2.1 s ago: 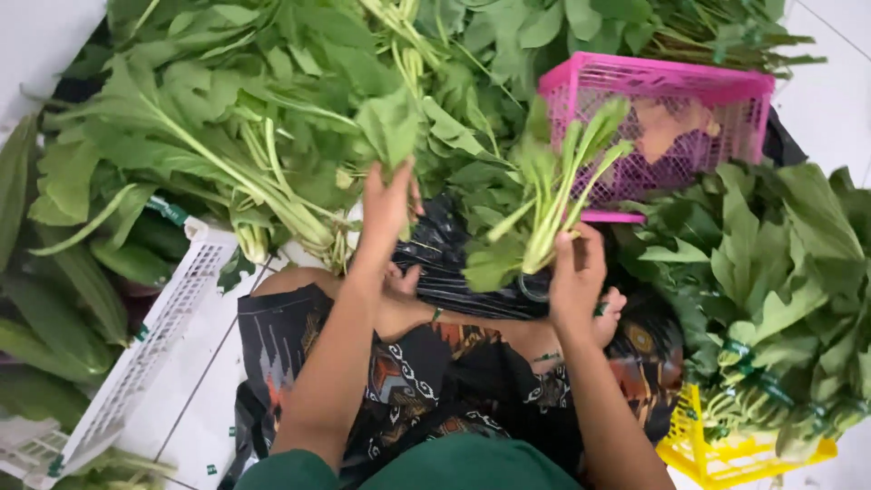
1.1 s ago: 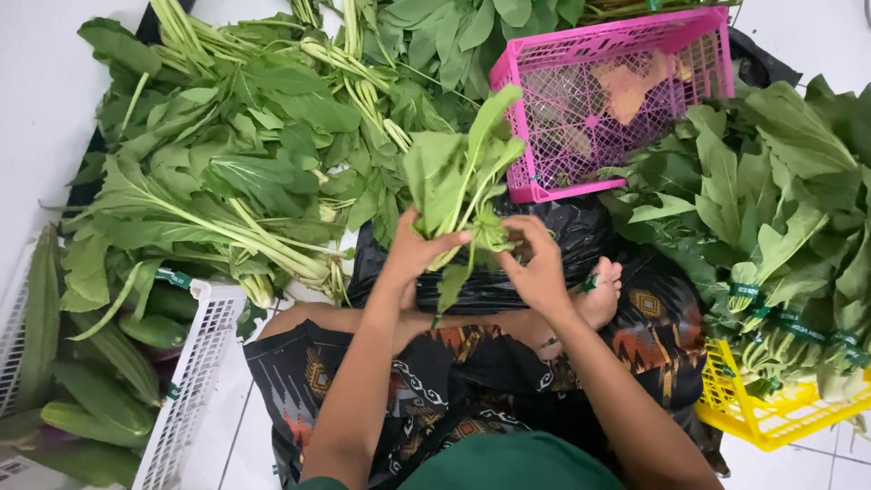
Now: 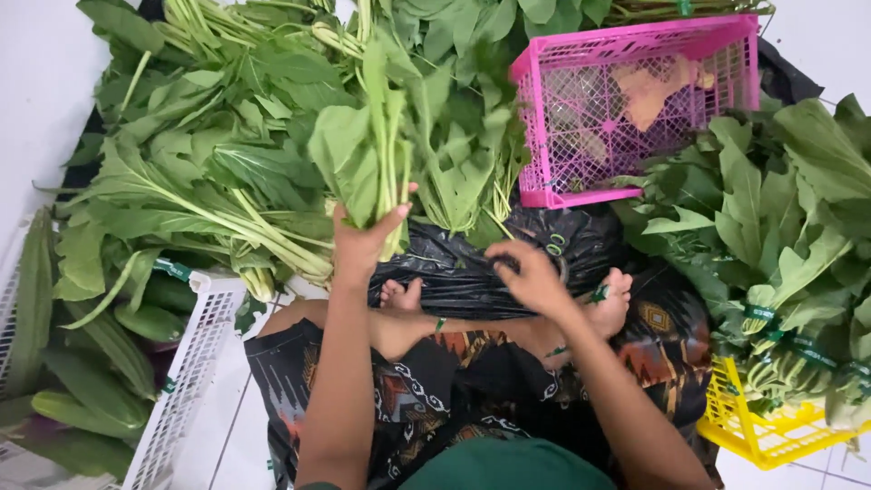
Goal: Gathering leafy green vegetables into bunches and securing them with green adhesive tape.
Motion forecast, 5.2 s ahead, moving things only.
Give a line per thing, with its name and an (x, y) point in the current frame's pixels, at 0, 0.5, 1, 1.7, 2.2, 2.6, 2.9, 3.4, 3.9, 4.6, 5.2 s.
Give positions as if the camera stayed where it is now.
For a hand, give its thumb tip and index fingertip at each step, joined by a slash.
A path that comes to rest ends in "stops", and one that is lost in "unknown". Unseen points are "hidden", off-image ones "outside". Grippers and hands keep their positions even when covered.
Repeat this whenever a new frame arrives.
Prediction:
bunch of pale-stemmed mustard greens: (367, 157) (509, 194) (356, 131) (347, 95) stops
bunch of lobed papaya leaves: (456, 163) (456, 163) (456, 163) (456, 163) (453, 179) (484, 222) (481, 223) (379, 114) (361, 153) (349, 153) (344, 153)
single leafy stalk: hidden hidden hidden hidden hidden hidden hidden hidden (452, 214) (468, 243) (466, 272)
handful of thin leafy stems: (506, 184) (506, 184) (506, 184) (506, 184) (506, 184) (506, 184) (506, 184) (506, 184) (506, 184) (506, 184) (481, 174)
left hand: (408, 215)/(383, 178) (503, 267)/(498, 237) (386, 183)/(346, 162) (429, 197)/(408, 209) (425, 203)/(443, 194) (449, 222)/(463, 221) (489, 253)/(482, 253) (424, 206)/(397, 189) (425, 196)/(390, 178) (385, 177)/(367, 179) (376, 174)/(354, 179)
right hand: (499, 269)/(487, 257) (512, 227)/(515, 197) (471, 237)/(476, 224) (459, 219)/(473, 221) (490, 297)/(475, 294) (526, 278)/(520, 264) (512, 282)/(517, 274) (509, 277)/(504, 270) (453, 232)/(456, 211) (483, 250)/(481, 235) (467, 219)/(445, 189)

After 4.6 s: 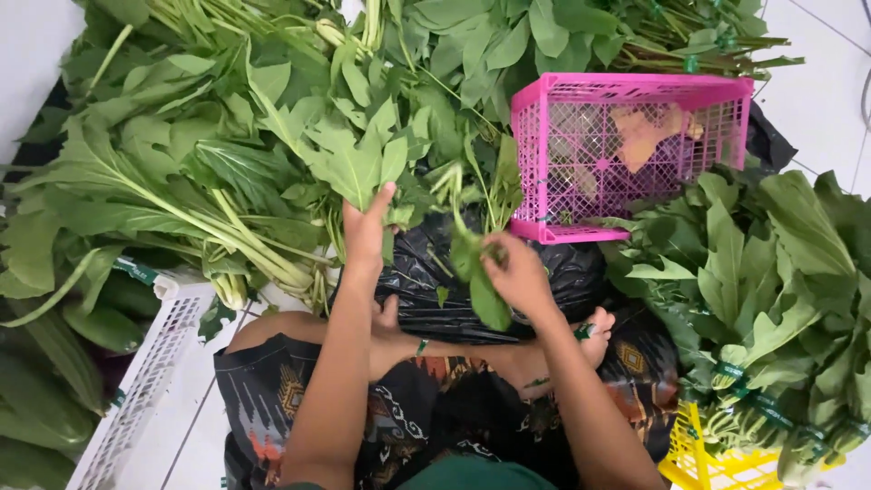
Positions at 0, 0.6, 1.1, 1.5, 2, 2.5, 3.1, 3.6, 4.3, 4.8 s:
bunch of lobed papaya leaves: (354, 152) (346, 150) (343, 147) (357, 153) (392, 188) (449, 204) (500, 179) (466, 180) (434, 171) (434, 171)
single leafy stalk: (474, 259) (470, 288) (470, 288) (470, 288) (470, 288) (470, 288) (470, 288) (470, 288) hidden hidden
handful of thin leafy stems: (497, 191) (483, 180) (465, 229) (566, 204) (376, 126) hidden hidden hidden hidden hidden
left hand: (389, 180)/(367, 178) (378, 175)/(351, 175) (374, 177)/(350, 176) (386, 190)/(363, 187) (450, 243)/(423, 217) (466, 257)/(457, 221) (456, 260)/(445, 213) (454, 235)/(435, 193) (502, 277)/(503, 255) (504, 305)/(510, 281)
right hand: (483, 262)/(482, 246) (464, 224)/(444, 192) (481, 255)/(487, 235) (564, 229)/(563, 209) (428, 181)/(403, 129) (520, 239)/(496, 239) (492, 258)/(517, 226) (484, 235)/(498, 216) (542, 297)/(551, 277) (517, 288)/(523, 282)

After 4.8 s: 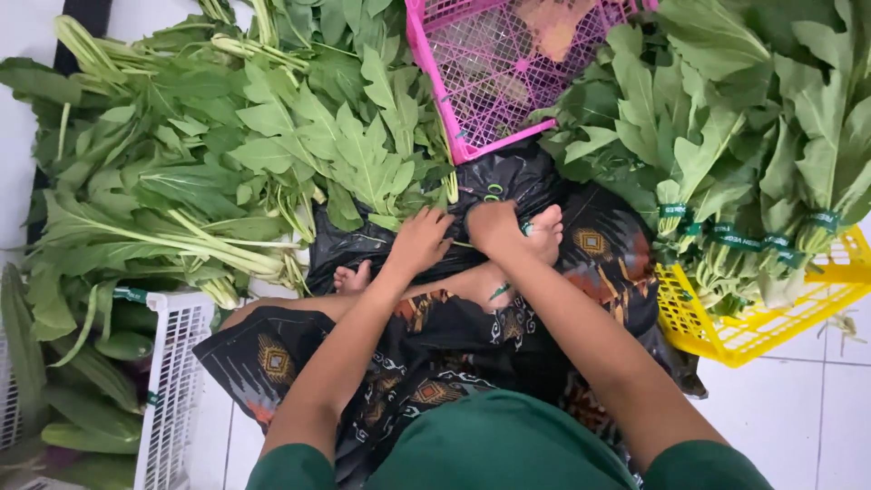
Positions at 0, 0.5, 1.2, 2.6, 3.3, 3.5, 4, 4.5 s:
roll of green tape: (448, 211) (433, 198) (396, 194) (426, 187) (425, 195) (423, 196) (421, 188) (418, 195)
small green-handled scissors: (491, 193) (491, 193) (467, 190) (449, 218) stops
left hand: (450, 241)/(451, 217) (438, 217)/(430, 194) (378, 184)/(390, 206) (405, 192)/(407, 177) (414, 206)/(406, 180) (417, 206)/(414, 185) (402, 192)/(406, 181) (430, 206)/(411, 185)
right hand: (478, 228)/(485, 221) (449, 218)/(441, 198) (484, 198)/(485, 171) (440, 187)/(447, 165) (426, 220)/(427, 176) (423, 222)/(423, 174) (429, 199)/(430, 181) (431, 208)/(433, 190)

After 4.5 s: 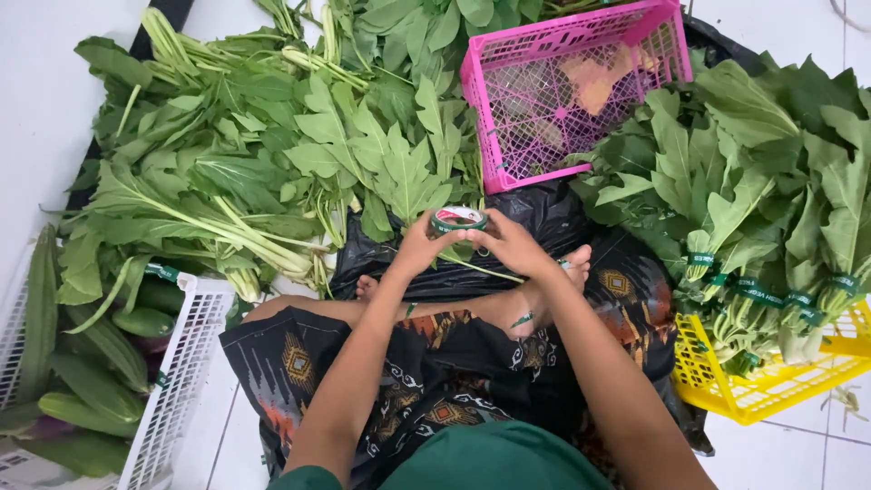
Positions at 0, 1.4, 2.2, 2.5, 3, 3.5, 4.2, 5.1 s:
left hand: (468, 233)/(450, 214) (472, 247)/(458, 246) (443, 216)/(462, 243) (449, 208)/(462, 223) (451, 221)/(462, 202) (448, 211)/(458, 221) (478, 252)/(467, 250) (476, 252)/(458, 211)
right hand: (469, 235)/(472, 220) (474, 238)/(478, 197) (466, 234)/(480, 198) (498, 213)/(488, 195) (494, 218)/(495, 215) (490, 222)/(485, 212) (475, 236)/(477, 208) (479, 240)/(482, 225)

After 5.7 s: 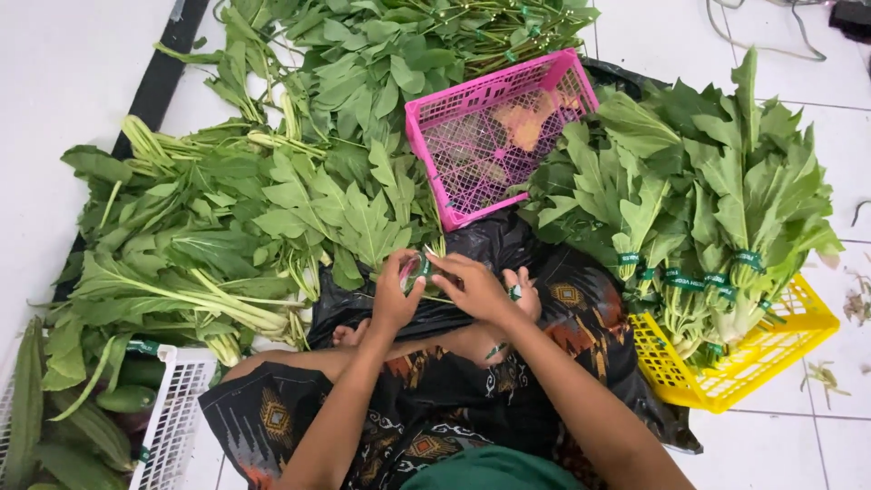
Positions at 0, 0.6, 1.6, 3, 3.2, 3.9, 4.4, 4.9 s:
roll of green tape: (414, 271) (440, 291) (434, 280) (430, 279) (431, 278) (432, 271) (429, 273) (424, 267)
left hand: (422, 276)/(413, 255) (423, 254)/(451, 280) (429, 257)/(436, 268) (425, 256)/(429, 264) (424, 254)/(429, 261) (417, 252)/(426, 262) (416, 254)/(423, 262) (414, 249)/(422, 252)
right hand: (436, 277)/(427, 255) (461, 288)/(457, 264) (450, 269)/(454, 264) (445, 265)/(434, 252) (442, 263)/(436, 253) (438, 252)/(444, 250) (436, 254)/(446, 246) (442, 256)/(435, 249)

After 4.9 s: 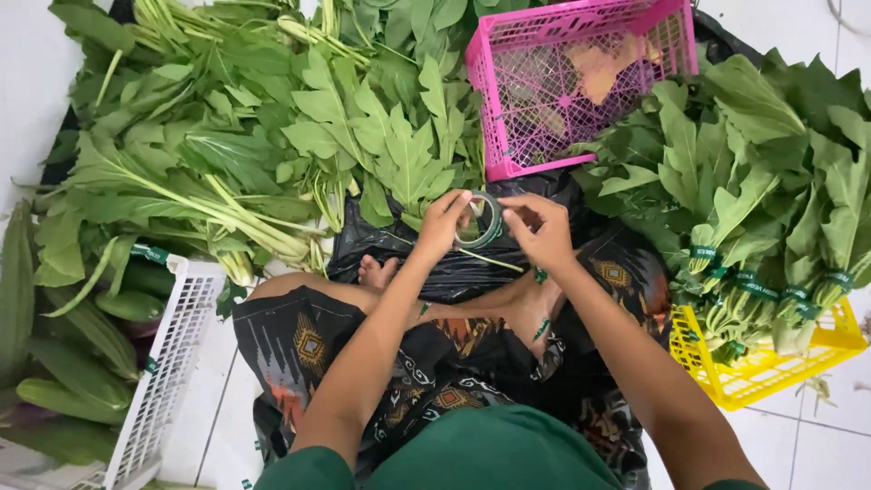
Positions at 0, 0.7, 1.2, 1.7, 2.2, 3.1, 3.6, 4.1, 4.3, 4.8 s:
right hand: (506, 213)/(500, 203) (498, 220)/(495, 213) (503, 212)/(501, 210) (499, 219)/(506, 211) (504, 216)/(511, 206) (503, 217)/(516, 218) (507, 216)/(500, 204) (506, 222)/(501, 220) stops

